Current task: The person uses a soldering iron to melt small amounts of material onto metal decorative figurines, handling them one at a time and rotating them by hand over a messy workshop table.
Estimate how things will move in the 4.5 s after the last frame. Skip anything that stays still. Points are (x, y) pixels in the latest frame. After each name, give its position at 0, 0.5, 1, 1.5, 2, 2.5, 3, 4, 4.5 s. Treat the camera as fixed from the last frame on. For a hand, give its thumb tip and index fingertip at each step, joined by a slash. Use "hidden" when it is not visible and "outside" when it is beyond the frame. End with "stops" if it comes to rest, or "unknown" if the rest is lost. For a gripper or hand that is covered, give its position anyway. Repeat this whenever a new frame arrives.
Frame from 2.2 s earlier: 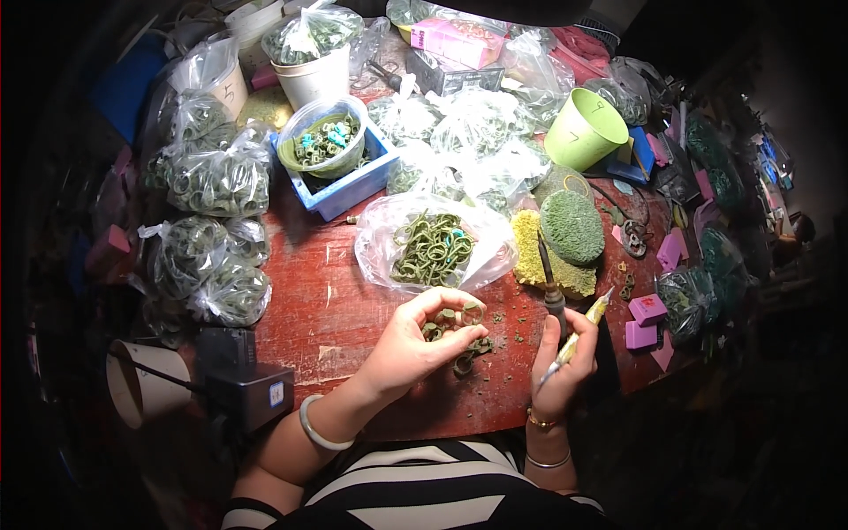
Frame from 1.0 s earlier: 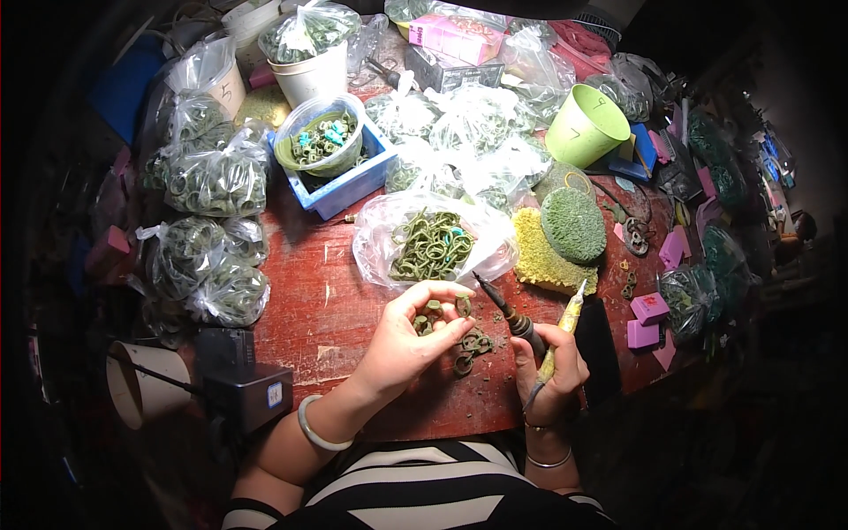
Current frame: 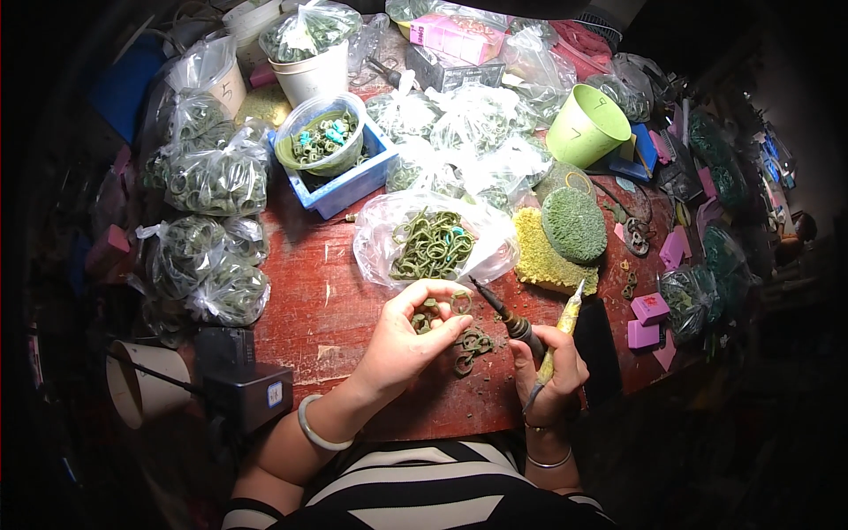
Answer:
left hand: (469, 325)/(464, 297) (461, 317)/(460, 291) (459, 315)/(459, 290) (458, 315)/(458, 288) (459, 316)/(459, 287) (460, 314)/(456, 285) (461, 315)/(455, 286) (461, 317)/(451, 307) (451, 346)/(438, 335)

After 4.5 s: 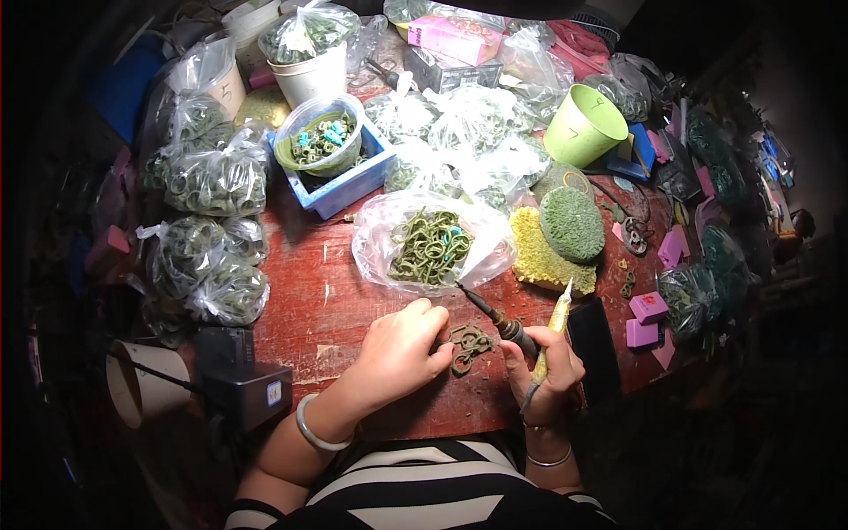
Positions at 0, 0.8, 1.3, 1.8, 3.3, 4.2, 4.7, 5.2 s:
black soldering iron: (509, 329) (522, 342) (520, 358) (517, 367) (544, 288) (524, 331) (522, 333) hidden
yellow pen-shaped tool: (556, 326) (548, 321) (540, 329) (535, 331) (575, 325) (567, 327) (567, 327) hidden
bunch of green rings: (432, 327) (447, 349) (451, 345) (452, 346) (425, 320) (431, 322) stops
green decorative ring: hidden (487, 357) (484, 352) (483, 352) (460, 308) (456, 310) stops
left hand: (449, 345)/(436, 335) (483, 365)/(473, 362) (484, 370)/(485, 350) (487, 366)/(490, 349) (466, 325)/(464, 310) (469, 323)/(475, 299) (474, 328)/(479, 302) (473, 329)/(478, 304)
right hand: (499, 342)/(524, 334) (499, 355)/(523, 341) (501, 360)/(520, 346) (502, 361)/(519, 354) (545, 316)/(563, 306) (514, 342)/(539, 331) (510, 345)/(537, 332) unknown

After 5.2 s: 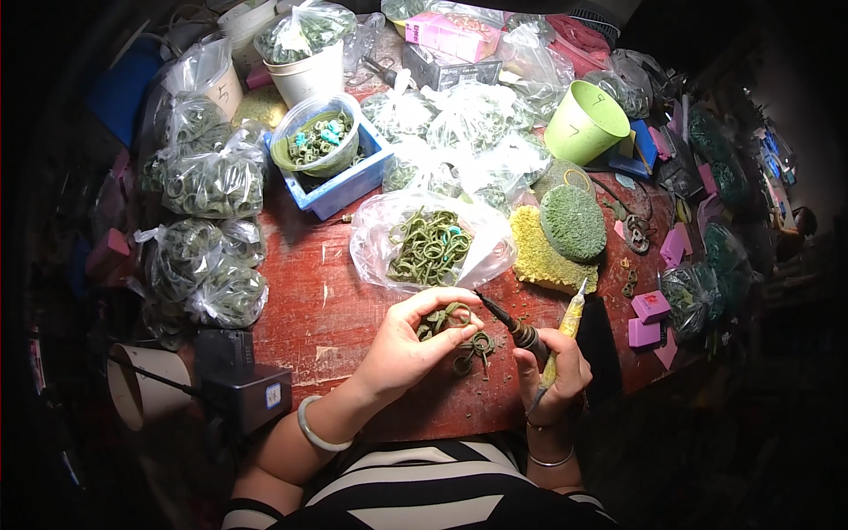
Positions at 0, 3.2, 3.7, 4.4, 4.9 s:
black soldering iron: hidden hidden (518, 332) (519, 335) (531, 345)
bunch of green rings: (432, 323) (429, 321) (446, 341) (452, 339) (445, 331)
left hand: (473, 330)/(478, 304) (474, 328)/(470, 300) (474, 346)/(467, 333) (475, 344)/(470, 335) (482, 342)/(476, 333)

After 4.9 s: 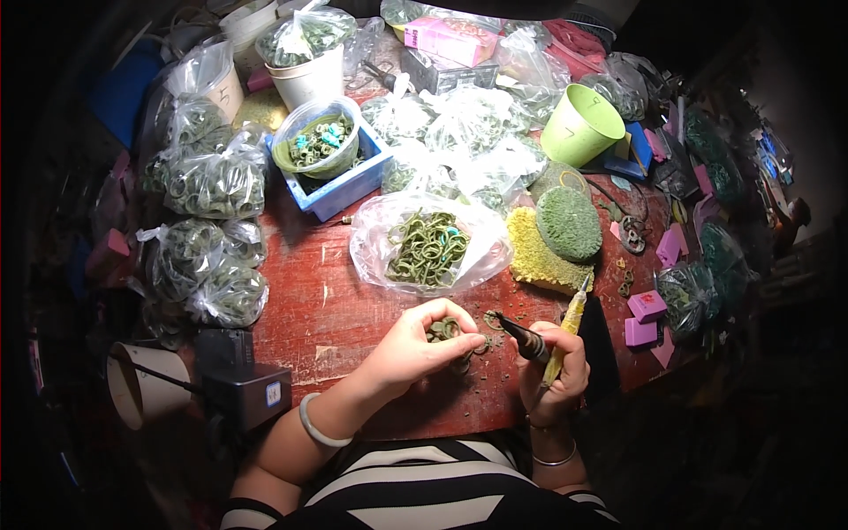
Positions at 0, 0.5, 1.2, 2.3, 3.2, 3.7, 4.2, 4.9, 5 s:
black soldering iron: (527, 343) (510, 370) (543, 294) (530, 330) (524, 333) stops
yellow pen-shaped tool: (568, 326) (547, 334) (577, 325) (570, 331) (565, 333) stops
green decorative ring: (477, 343) (480, 345) (464, 315) (463, 304) (466, 308) (465, 307) (462, 307) stops
left hand: (479, 341)/(473, 332) (481, 358)/(482, 348) (471, 334)/(468, 321) (465, 326)/(468, 304) (469, 325)/(466, 300) (468, 325)/(465, 301) (470, 328)/(464, 296) (472, 331)/(468, 301) (471, 331)/(469, 302)
right hand: (513, 342)/(537, 333) (497, 356)/(520, 350) (534, 317)/(556, 305) (525, 342)/(547, 327) (518, 344)/(541, 331) (515, 344)/(539, 332) unknown

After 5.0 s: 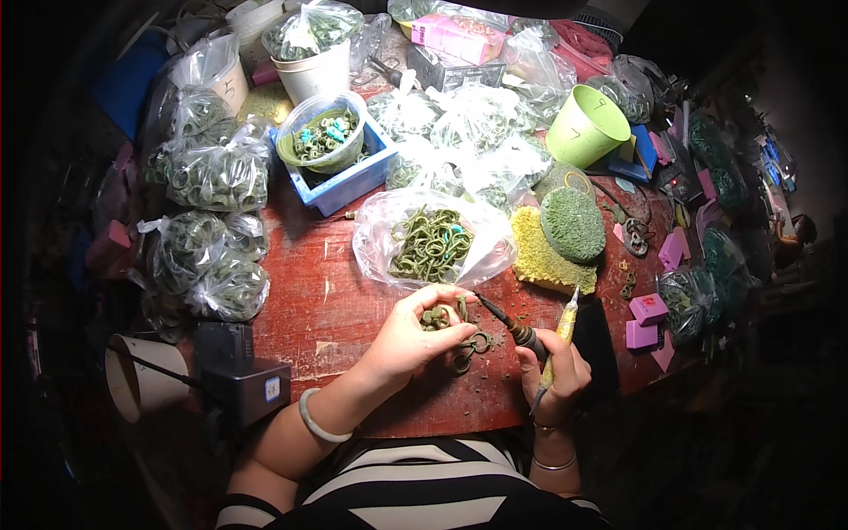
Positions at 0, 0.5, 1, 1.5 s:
bunch of green rings: (435, 319) (434, 321) (448, 338) (447, 337)
left hand: (474, 330)/(472, 300) (473, 329)/(471, 301) (473, 344)/(463, 336) (474, 347)/(468, 338)

